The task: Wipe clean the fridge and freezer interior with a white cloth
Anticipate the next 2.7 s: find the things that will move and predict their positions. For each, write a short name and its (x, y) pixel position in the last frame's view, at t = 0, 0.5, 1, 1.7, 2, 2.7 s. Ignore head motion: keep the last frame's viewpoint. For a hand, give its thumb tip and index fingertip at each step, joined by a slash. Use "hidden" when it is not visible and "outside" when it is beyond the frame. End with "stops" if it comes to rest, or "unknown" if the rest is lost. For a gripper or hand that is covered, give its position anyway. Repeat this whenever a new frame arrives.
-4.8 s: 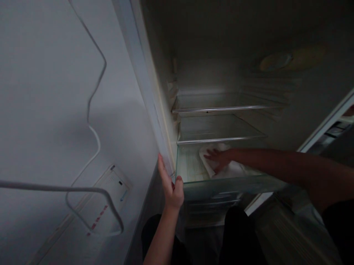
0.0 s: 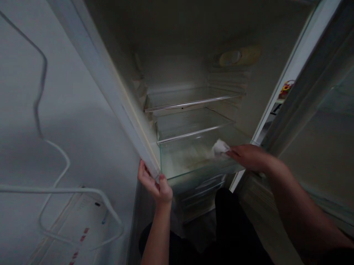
white cloth: (220, 149) (234, 161) (232, 150) (230, 139) (213, 141) (166, 149)
green-tinted glass shelf: (199, 158) (199, 159) (197, 154) (193, 148) (192, 141) (197, 137)
left hand: (163, 175)/(142, 163) (179, 181)/(158, 176) (200, 174)/(197, 159) (201, 160)/(191, 146) (198, 160)/(192, 149) (162, 162)/(155, 154)
right hand: (226, 154)/(230, 159) (234, 167)/(232, 160) unknown

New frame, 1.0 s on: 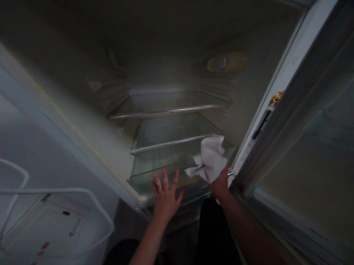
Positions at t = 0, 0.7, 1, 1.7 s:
white cloth: (217, 164) (218, 149) (198, 152) (144, 158)
green-tinted glass shelf: (178, 165) (177, 157) (174, 150) (181, 146)
left hand: (180, 188)/(176, 172) (183, 171)/(173, 156) (179, 172)/(173, 160) (132, 175)/(117, 170)

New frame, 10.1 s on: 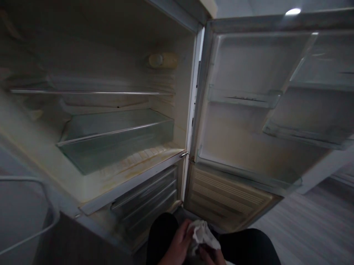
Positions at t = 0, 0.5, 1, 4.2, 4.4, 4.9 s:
white cloth: (202, 236) (204, 222) (200, 223) (219, 102) (231, 108) (232, 106)
left hand: (194, 228)/(198, 232) (205, 224)/(205, 215) (191, 203)/(191, 202) (236, 161)/(222, 160) stops

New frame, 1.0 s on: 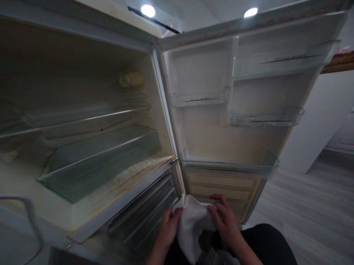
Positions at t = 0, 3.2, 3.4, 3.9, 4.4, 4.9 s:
white cloth: (192, 225) (184, 107) (196, 109) (196, 107) (193, 109) (193, 109)
left hand: (181, 207)/(183, 206) (217, 156)/(207, 158) (216, 156)/(207, 158) (219, 155)/(208, 157) stops
right hand: (211, 207)/(212, 216) (171, 106)/(180, 105) (181, 104)/(191, 106) (184, 105)/(191, 108) (178, 109)/(186, 107) (177, 109)/(185, 105)

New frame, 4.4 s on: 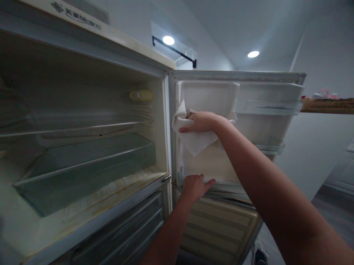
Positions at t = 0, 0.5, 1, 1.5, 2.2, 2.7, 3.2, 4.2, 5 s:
white cloth: (194, 132) (194, 133) (193, 133) (193, 133) (193, 133) (191, 131) (201, 132) (198, 123) (179, 105)
left hand: (215, 181)/(202, 182) (214, 181)/(202, 182) (214, 182)/(202, 182) (214, 182)/(202, 182) (215, 181)/(203, 182) (214, 181)/(202, 182) (214, 181)/(202, 180) (212, 183)/(200, 182) (209, 187)/(199, 185)
right hand: (179, 132)/(188, 129) (179, 132)/(187, 128) (178, 132)/(188, 129) (179, 132)/(187, 129) (178, 131)/(187, 127) (177, 126)/(188, 126) (192, 128)/(200, 129) (192, 129)/(190, 120) (187, 118)/(186, 110)

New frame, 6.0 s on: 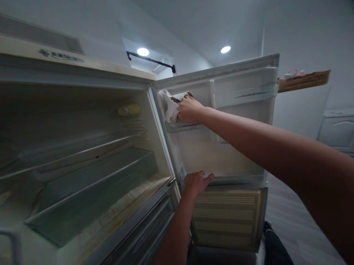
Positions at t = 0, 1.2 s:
white cloth: (173, 106) (214, 131)
right hand: (176, 114)/(173, 110) (212, 142)/(207, 143)

